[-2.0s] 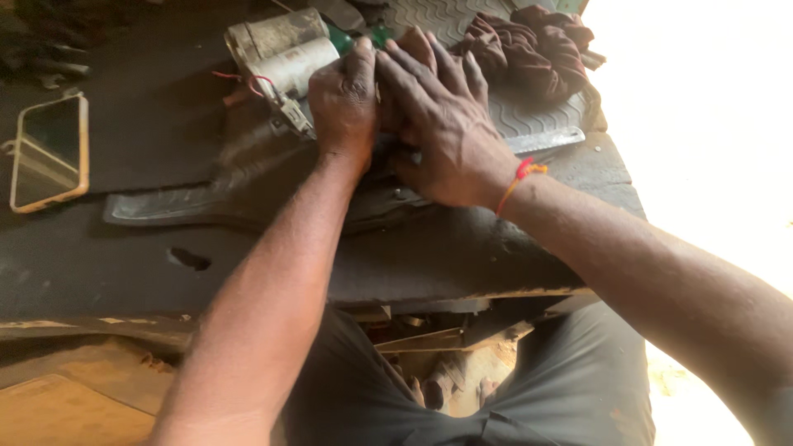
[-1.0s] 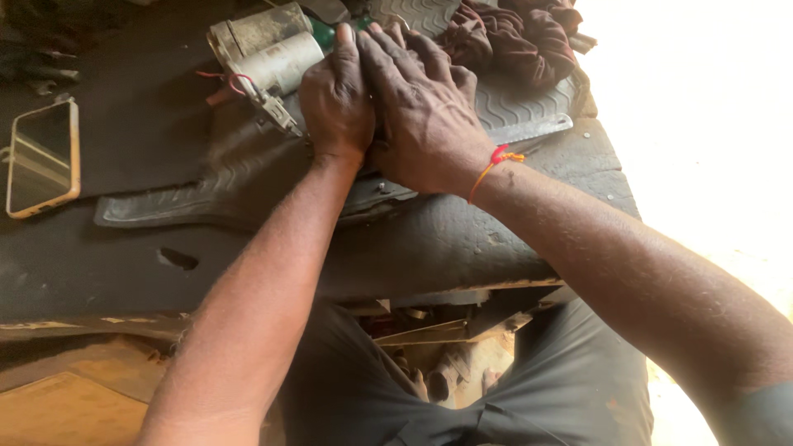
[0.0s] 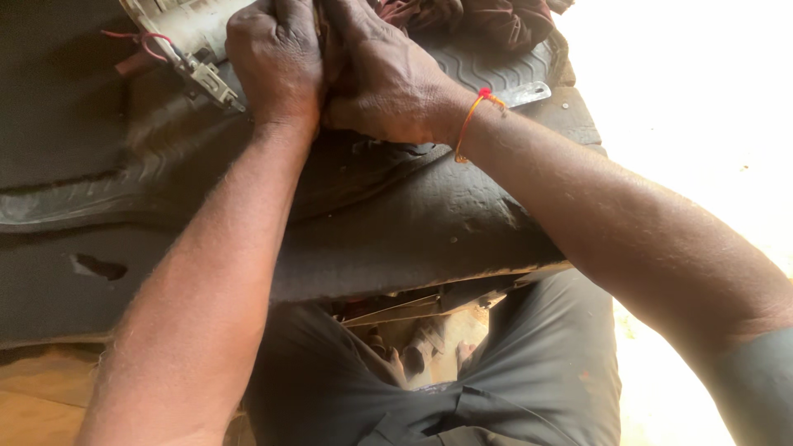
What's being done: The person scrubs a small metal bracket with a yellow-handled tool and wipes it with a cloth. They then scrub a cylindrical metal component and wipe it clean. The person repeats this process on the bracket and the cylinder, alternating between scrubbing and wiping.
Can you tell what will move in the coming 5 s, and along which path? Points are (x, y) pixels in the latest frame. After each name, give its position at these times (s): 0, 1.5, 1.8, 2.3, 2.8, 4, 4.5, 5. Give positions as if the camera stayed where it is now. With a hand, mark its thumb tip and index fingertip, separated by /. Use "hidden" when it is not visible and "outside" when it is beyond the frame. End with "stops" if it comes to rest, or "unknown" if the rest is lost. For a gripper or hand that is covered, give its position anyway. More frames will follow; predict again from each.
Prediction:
pinkish-brown cloth rag: (394, 12) (414, 5) (383, 65) (367, 51) (376, 49) (389, 45) (426, 36) (334, 19)
left hand: outside/(300, 32) outside outside/(361, 10) outside/(364, 20) (350, 5)/(349, 34) (355, 12)/(359, 15) (373, 43)/(366, 39) (343, 19)/(343, 0)
right hand: (325, 112)/outside (353, 96)/outside (371, 73)/(370, 2) (358, 73)/outside (375, 66)/outside (380, 14)/(380, 31) outside (310, 106)/outside

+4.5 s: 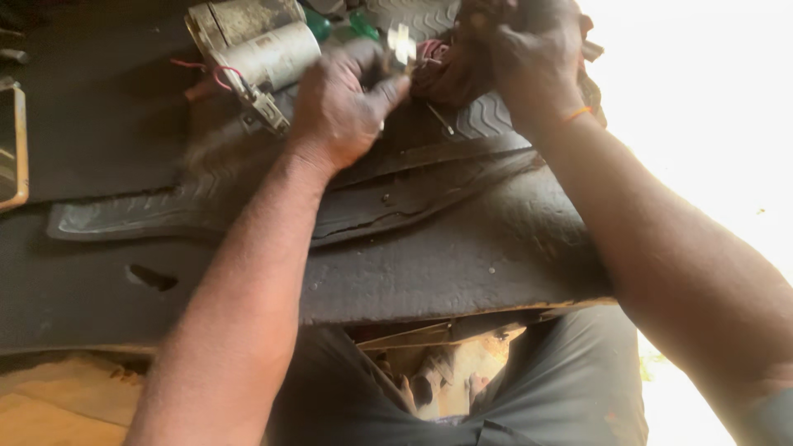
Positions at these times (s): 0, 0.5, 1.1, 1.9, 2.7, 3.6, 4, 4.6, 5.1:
brass-colored metal ring bracket: (398, 52) hidden hidden (401, 84) (380, 47) (344, 77) (353, 76) hidden hidden
pinkish-brown cloth rag: (456, 68) (368, 51) (391, 55) (475, 36) (482, 27) (386, 91) (387, 107) (401, 90) (400, 99)
left hand: (407, 75)/(401, 71) (381, 52)/(381, 35) (407, 71)/(398, 41) (389, 78)/(410, 31) (381, 60)/(369, 5) outside outside (363, 8)/outside (353, 15)/outside
right hand: (469, 16)/(471, 2) (347, 132)/(362, 25) (365, 135)/(387, 17) outside (484, 24)/(485, 6) (377, 110)/(369, 98) (379, 96)/(372, 104) (377, 66)/(390, 111) (372, 86)/(380, 118)

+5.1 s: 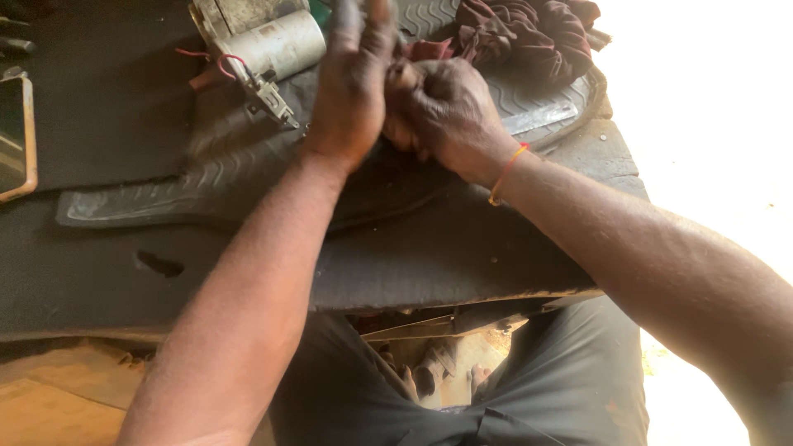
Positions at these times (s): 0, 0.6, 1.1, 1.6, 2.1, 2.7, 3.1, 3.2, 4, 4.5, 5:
brass-colored metal ring bracket: hidden (392, 90) (379, 90) (384, 127) (370, 72) (345, 82) (360, 89) (361, 90) (349, 101) (363, 48) (360, 80)
pinkish-brown cloth rag: (406, 93) (462, 65) (470, 66) (453, 75) (470, 64) (505, 38) stops
flat metal hacksaw blade: (518, 121) (518, 121) (518, 121) (518, 121) (518, 121) (458, 148) (485, 89) (497, 76) (497, 75) (497, 90) (524, 89)
left hand: (371, 22)/outside outside (362, 13)/(383, 22) (391, 49)/(400, 68) (373, 60)/(373, 23) (326, 29)/(346, 28) (332, 54)/(357, 67) (334, 55)/(360, 68) (348, 44)/(353, 51) (380, 82)/outside (352, 28)/(362, 22)
right hand: (387, 88)/(394, 119) outside/(497, 12) outside/(520, 2) (461, 54)/(467, 8) (519, 17)/(527, 12) (410, 162)/(402, 129) (437, 92)/(447, 75) (448, 80)/(449, 59) (398, 83)/(419, 81) (404, 83)/(416, 79) (420, 75)/(402, 49)

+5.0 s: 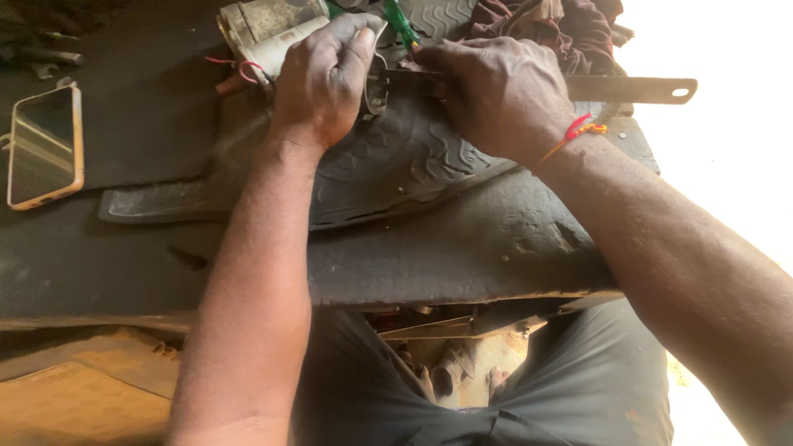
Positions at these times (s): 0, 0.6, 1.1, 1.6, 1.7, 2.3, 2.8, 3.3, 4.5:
brass-colored metal ring bracket: (374, 82) (373, 94) (373, 95) (375, 103) (375, 104) (378, 94) (377, 92) (377, 99) (370, 106)
flat metal hacksaw blade: (535, 87) (524, 97) (527, 93) (522, 103) (523, 99) (520, 100) (511, 104) (522, 103) (540, 113)
left hand: (366, 32)/(376, 25) (380, 14)/(348, 72) (385, 21)/(349, 77) (395, 27)/(353, 77) (394, 31)/(351, 81) (389, 23)/(350, 75) (386, 21)/(348, 74) (387, 29)/(353, 80) (388, 34)/(371, 83)
right hand: (432, 76)/(415, 51) (427, 98)/(398, 75) (431, 96)/(397, 75) (428, 91)/(387, 78) (427, 89)/(388, 74) (432, 97)/(391, 79) (425, 101)/(383, 78) (428, 96)/(392, 75) (431, 106)/(428, 89)

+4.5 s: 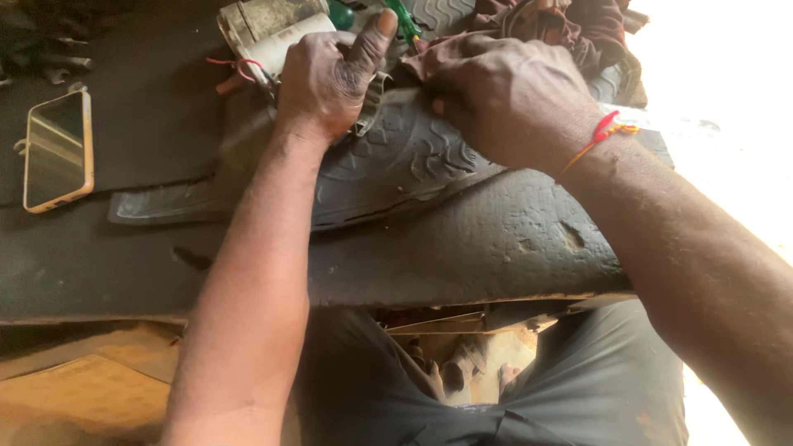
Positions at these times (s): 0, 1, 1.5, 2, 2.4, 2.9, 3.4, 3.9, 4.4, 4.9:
flat metal hacksaw blade: (545, 105) (535, 121) (539, 130) (521, 144) (521, 137) (515, 131) (522, 126) (520, 121) (518, 125) (518, 108)
left hand: (385, 28)/(373, 78) (380, 27)/(372, 76) (376, 32)/(368, 76) (364, 19)/(372, 75) (367, 21)/(372, 74) (359, 20)/(367, 72) (354, 10)/(364, 77) (354, 7)/(361, 77) (360, 11)/(350, 79) (362, 15)/(352, 86)
right hand: (431, 101)/(429, 83) (430, 114)/(406, 117) (416, 119)/(403, 124) (407, 135)/(392, 123) (402, 132)/(389, 122) (391, 122)/(384, 115) (405, 118)/(391, 104) (405, 114)/(382, 102) (406, 127)/(387, 114) (401, 104)/(380, 94)

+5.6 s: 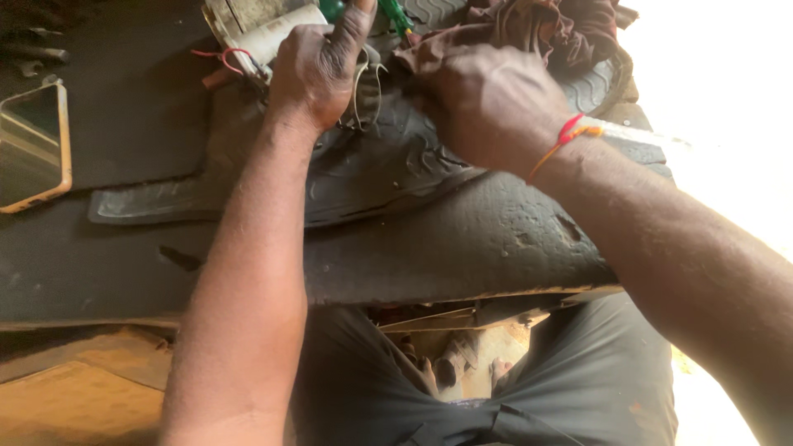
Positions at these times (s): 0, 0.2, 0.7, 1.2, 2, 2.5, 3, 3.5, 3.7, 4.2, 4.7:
left hand: (357, 33)/outside (358, 25)/(380, 19) (368, 7)/(359, 78) (370, 9)/(370, 71) (375, 14)/(370, 70) (376, 23)/(371, 47) (375, 28)/(367, 34) (384, 23)/(374, 65) (382, 20)/(372, 68) (380, 24)/(359, 78) (378, 33)/(372, 27)
right hand: (413, 107)/(404, 101) (414, 108)/(413, 104) (426, 78)/(436, 67) (430, 95)/(407, 61) (415, 116)/(428, 112) (403, 125)/(416, 119) (393, 122)/(412, 122) (424, 102)/(423, 83) (420, 110)/(389, 83) (418, 121)/(376, 96) (410, 128)/(371, 102)

